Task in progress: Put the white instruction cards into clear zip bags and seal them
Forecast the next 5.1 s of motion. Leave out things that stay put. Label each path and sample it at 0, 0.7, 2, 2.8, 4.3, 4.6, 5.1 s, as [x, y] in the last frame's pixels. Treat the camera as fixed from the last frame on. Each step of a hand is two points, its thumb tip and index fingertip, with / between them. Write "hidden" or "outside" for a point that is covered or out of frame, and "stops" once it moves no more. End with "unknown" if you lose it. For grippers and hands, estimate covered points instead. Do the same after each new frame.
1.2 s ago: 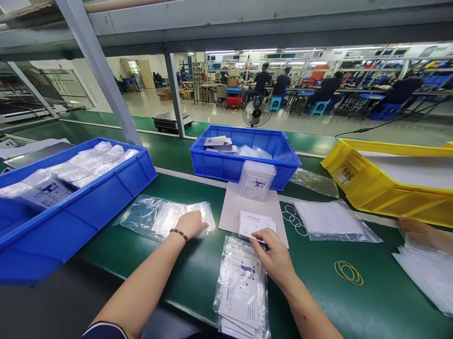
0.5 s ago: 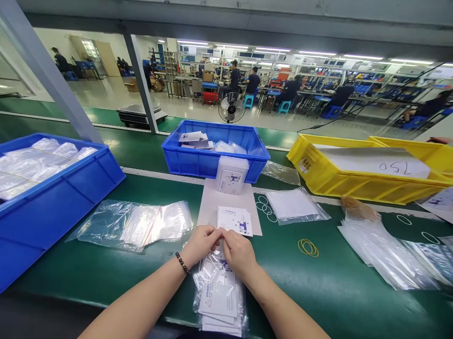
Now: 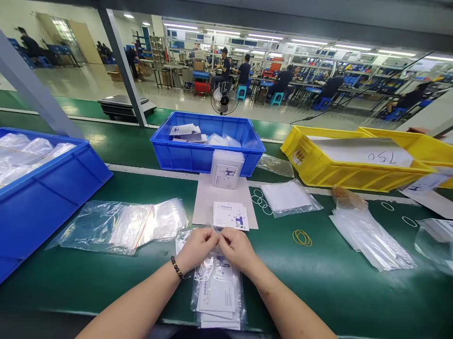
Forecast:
clear zip bag: [204, 259] [216, 273] [215, 278] [216, 277] [215, 289] hidden hidden
white instruction card: [230, 215] [230, 215] [215, 281] [216, 282] [216, 288] stops
clear zip bag: hidden hidden hidden hidden [205, 257] [208, 260] [213, 261]
left hand: [219, 235]/[210, 246] [211, 242]/[209, 244] [219, 237]/[216, 244] [219, 238]/[217, 243] [216, 225]/[211, 239] [218, 233]/[211, 246] [209, 223]/[210, 227]
right hand: [221, 235]/[224, 247] [224, 246]/[226, 254] [225, 248]/[224, 252] [221, 237]/[225, 243] [216, 235]/[211, 230] [223, 231]/[223, 243] [222, 234]/[214, 238]

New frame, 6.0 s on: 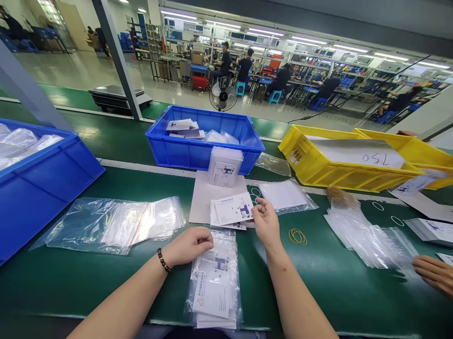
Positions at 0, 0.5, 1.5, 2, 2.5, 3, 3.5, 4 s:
clear zip bag: [214, 269] [220, 277] [210, 277] [207, 278] [207, 278] hidden hidden hidden
white instruction card: [233, 208] [220, 282] [213, 280] stops
clear zip bag: hidden hidden hidden [162, 217] [192, 231] [207, 260] [210, 266] [212, 268]
left hand: [212, 243]/[209, 250] [219, 236]/[217, 245] [216, 238]/[214, 240] [167, 222]/[174, 210] [214, 235]/[211, 239] [214, 224]/[206, 239] [217, 232]/[206, 246] [215, 234]/[202, 244]
right hand: [253, 207]/[254, 199] [225, 247]/[224, 251] [218, 235]/[221, 243] [221, 228]/[221, 230] [216, 231]/[211, 222] [212, 238]/[208, 225] [219, 234]/[219, 243] [224, 225]/[220, 228]

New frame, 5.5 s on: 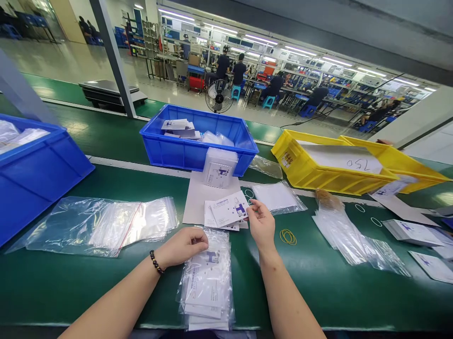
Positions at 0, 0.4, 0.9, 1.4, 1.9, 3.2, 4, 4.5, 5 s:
clear zip bag: [207, 266] [208, 271] [206, 272] [206, 277] [206, 276] [208, 262] hidden hidden hidden
white instruction card: [230, 209] [210, 272] [206, 277] [204, 283] [204, 284] [210, 283] stops
clear zip bag: hidden hidden hidden hidden hidden [144, 219] [194, 259] [204, 269] [207, 263]
left hand: [207, 245]/[205, 251] [210, 238]/[208, 245] [208, 233]/[203, 239] [208, 239]/[206, 244] [207, 235]/[205, 238] [155, 218]/[157, 221] [207, 220]/[204, 232] [210, 233]/[200, 245] [201, 220]/[195, 233]
right hand: [248, 208]/[248, 200] [222, 238]/[218, 239] [214, 241]/[214, 236] [211, 238]/[213, 243] [212, 236]/[213, 242] [217, 228]/[216, 230] [212, 234]/[203, 225] [211, 236]/[214, 247] [209, 238]/[203, 241]

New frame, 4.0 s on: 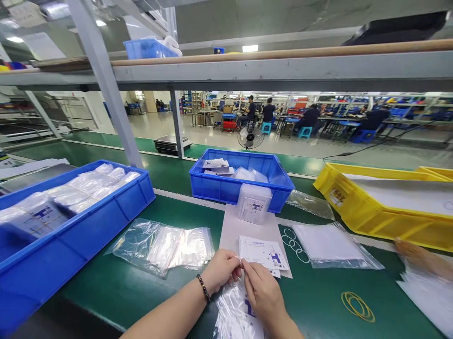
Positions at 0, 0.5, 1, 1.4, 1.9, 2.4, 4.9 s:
clear zip bag: [230, 297] [240, 313] [243, 306] [244, 316] [244, 312] [244, 317] hidden
white instruction card: [261, 254] [261, 254] [261, 254] [261, 254] [263, 250] [244, 322] hidden
left hand: [242, 255]/[240, 269] [245, 271]/[235, 283] [237, 254]/[230, 267] [234, 273]/[226, 279] [242, 281]/[238, 290] [247, 276]/[246, 286] [244, 261]/[241, 274]
right hand: [247, 272]/[239, 260] [247, 276]/[250, 290] [244, 277]/[239, 279] [254, 286]/[260, 292] [284, 252]/[287, 244] [256, 279]/[254, 283] [248, 276]/[241, 262]

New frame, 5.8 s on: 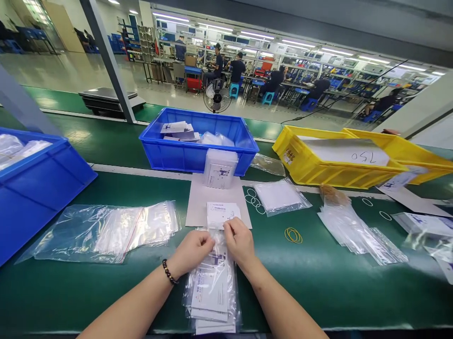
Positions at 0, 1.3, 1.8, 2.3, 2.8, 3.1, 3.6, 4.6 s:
clear zip bag: [211, 268] [212, 261] [211, 270] [211, 277] [206, 276] [206, 281] [210, 282] hidden
white instruction card: [224, 214] [227, 214] [224, 233] [211, 280] [205, 280] [205, 287] [209, 292] [209, 292]
clear zip bag: hidden hidden hidden hidden hidden hidden [151, 223] [200, 269]
left hand: [213, 237]/[202, 246] [205, 242]/[204, 247] [209, 241]/[207, 250] [212, 235]/[208, 236] [212, 236]/[208, 241] [207, 236]/[205, 236] [167, 220]/[161, 229] [211, 228]/[205, 242]
right hand: [224, 226]/[221, 233] [243, 216]/[243, 207] [234, 217]/[233, 216] [218, 241]/[216, 238] [214, 237]/[217, 242] [216, 239]/[217, 244] [217, 232]/[214, 237] [213, 239]/[204, 233]

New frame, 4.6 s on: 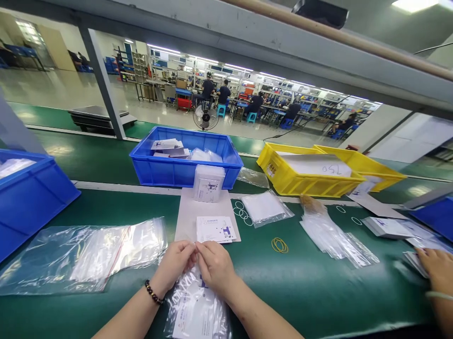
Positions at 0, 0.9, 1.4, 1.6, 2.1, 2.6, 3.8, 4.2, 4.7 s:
clear zip bag: [188, 287] [191, 290] [197, 278] [200, 288] [199, 291] [198, 294] [196, 299] stops
white instruction card: [215, 229] [215, 229] [215, 229] [215, 229] [214, 229] [210, 255] [195, 306] [197, 311] [197, 311]
left hand: [199, 242]/[194, 258] [203, 255]/[191, 269] [193, 248]/[188, 247] [196, 264]/[188, 267] [196, 260]/[189, 267] [200, 256]/[195, 267] [201, 253]/[197, 260] [178, 238]/[180, 243] [156, 242]/[149, 253]
right hand: [201, 254]/[193, 248] [204, 253]/[206, 261] [197, 256]/[194, 257] [202, 268]/[206, 272] [230, 231]/[233, 219] [222, 235]/[219, 235] [204, 255]/[208, 259] [212, 243]/[211, 240] [207, 246]/[205, 252]

